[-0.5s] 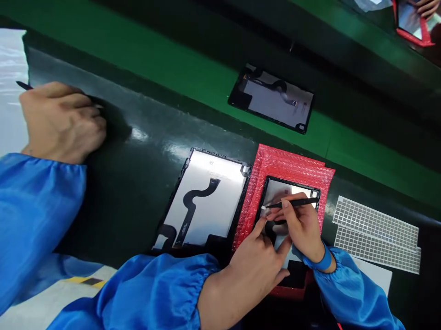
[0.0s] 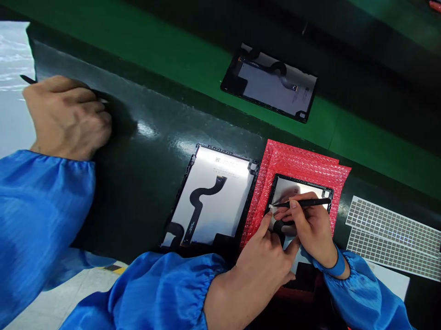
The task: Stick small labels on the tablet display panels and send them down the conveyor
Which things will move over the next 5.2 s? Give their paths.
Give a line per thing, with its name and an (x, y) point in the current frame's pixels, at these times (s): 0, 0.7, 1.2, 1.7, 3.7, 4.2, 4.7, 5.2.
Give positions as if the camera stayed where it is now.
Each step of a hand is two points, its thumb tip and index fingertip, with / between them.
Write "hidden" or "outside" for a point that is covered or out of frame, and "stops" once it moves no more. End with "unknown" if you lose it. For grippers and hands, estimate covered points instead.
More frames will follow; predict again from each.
black tweezers: (305, 203) (310, 205) (377, 242) (368, 241) hidden hidden (325, 236) (336, 265)
tablet display panel: (298, 229) (297, 234) (289, 239) (319, 238) (369, 94) stops
red bubble wrap sleeve: (295, 216) (295, 216) (285, 233) (311, 229) (438, 85) stops
tablet display panel: (269, 82) (269, 82) (269, 82) (269, 82) (269, 82) (230, 26) outside (314, 257)
red bubble wrap sleeve: hidden hidden hidden (292, 166) hidden hidden (294, 203) (308, 245)
left hand: (288, 277)/(287, 241) (291, 255)/(280, 238) (261, 200)/(257, 200) (321, 191)/(307, 166) (207, 5)/(197, 1) unknown
right hand: (290, 202)/(289, 201) (301, 205)/(297, 204) (372, 239)/(359, 234) (364, 239)/(349, 233) unknown

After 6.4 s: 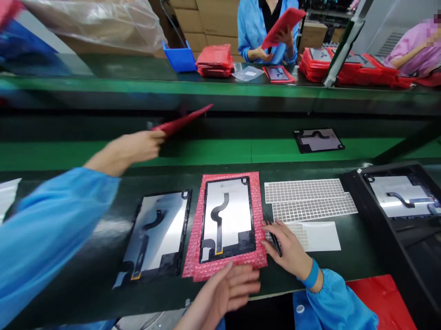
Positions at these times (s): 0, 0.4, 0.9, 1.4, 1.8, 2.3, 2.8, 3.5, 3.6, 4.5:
black tweezers: (274, 238) (301, 188) (304, 188) (307, 184) (293, 179) (287, 183) (285, 182) (274, 186) stops
tablet display panel: (227, 218) (226, 218) (226, 217) (240, 212) (237, 215) (235, 208) stops
red bubble wrap sleeve: (226, 225) (226, 225) (227, 218) (240, 217) (238, 222) (233, 212) stops
small label: hidden hidden hidden hidden hidden hidden (270, 190) (257, 196) stops
left hand: (235, 262)/(246, 276) (217, 203)/(206, 199) (221, 193)/(205, 198) (231, 188)/(220, 189) (228, 188)/(218, 190) (255, 207)/(257, 193) (273, 221)/(273, 205) (258, 215)/(257, 207) (258, 214)/(257, 204) (257, 215)/(256, 198)
right hand: (265, 243)/(260, 231) (293, 190)/(288, 187) (298, 188)/(292, 184) (301, 181)/(297, 181) (284, 178)/(283, 181) (279, 183)/(280, 186) (278, 182)/(279, 185) (268, 184)/(269, 189) (267, 184)/(268, 188) (265, 186)/(265, 190)

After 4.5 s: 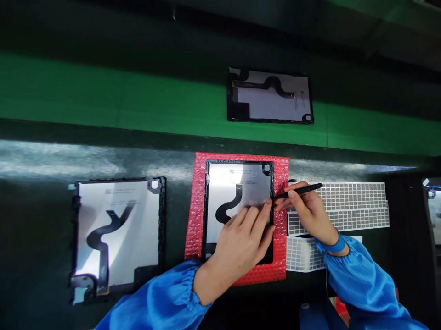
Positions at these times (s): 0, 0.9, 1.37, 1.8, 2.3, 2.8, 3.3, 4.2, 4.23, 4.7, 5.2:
black tweezers: (298, 192) (327, 243) (353, 249) (352, 248) (351, 244) (350, 243) (352, 242) (238, 182) stops
tablet display panel: (238, 213) (237, 212) (237, 212) (237, 212) (237, 212) (237, 212) (237, 212) (243, 211) (242, 213) (234, 212) (229, 212)
left hand: (270, 224)/(271, 202) (285, 277)/(289, 254) (314, 296)/(319, 262) (308, 287)/(315, 257) (311, 285)/(315, 255) (309, 283)/(316, 255) (308, 283)/(316, 255) (245, 246)/(250, 225) (245, 245)/(250, 225) (224, 238)/(239, 229) (232, 239)/(239, 231)
right hand: (289, 191)/(285, 191) (321, 243)/(315, 241) (346, 247)/(341, 245) (343, 247)/(338, 244) (348, 241)/(342, 240) (347, 240)/(342, 239) (349, 238)/(346, 241) (221, 181)/(230, 182) (220, 180)/(229, 182) (218, 182)/(225, 182) (219, 182)/(225, 182)

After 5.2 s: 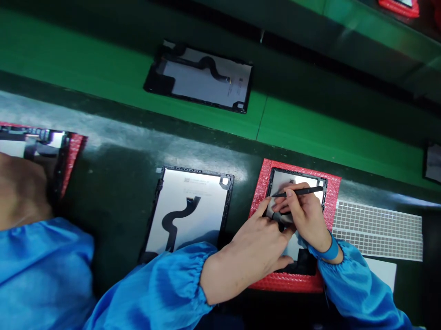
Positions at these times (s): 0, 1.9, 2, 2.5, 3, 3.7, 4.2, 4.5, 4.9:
black tweezers: (298, 192) (350, 212) (350, 212) (351, 213) (426, 248) (358, 206) (358, 207) (358, 206) (363, 216)
tablet display panel: (294, 220) (334, 85) stops
tablet display panel: (199, 77) (199, 77) (199, 77) hidden hidden (283, 221) (278, 213) (278, 213) (278, 218)
right hand: (286, 190)/(284, 191) (347, 213)/(342, 205) unknown

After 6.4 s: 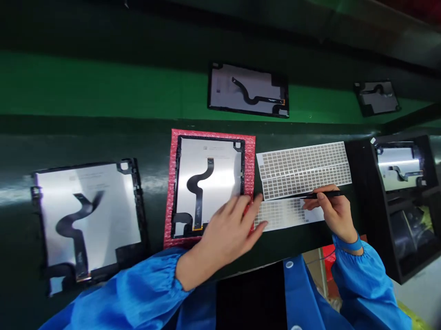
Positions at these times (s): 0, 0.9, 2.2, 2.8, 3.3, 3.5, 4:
black tweezers: (322, 195) (325, 204) (203, 152) (201, 151) (275, 159) (302, 157) (298, 159)
red bubble wrap sleeve: (209, 189) (209, 189) (209, 189) (209, 189) (209, 199) (208, 202) (209, 197)
left hand: (265, 219)/(261, 195) (301, 253)/(299, 218) (225, 215)/(219, 186) (223, 223)/(218, 186) (170, 174)/(173, 182) (170, 166)/(174, 175) (179, 152)/(175, 157)
right hand: (318, 191)/(314, 191) (316, 204)/(313, 204) (186, 150)/(196, 155) (183, 149)/(195, 155) (265, 154)/(265, 156) (294, 152)/(292, 153) (293, 156)/(287, 156)

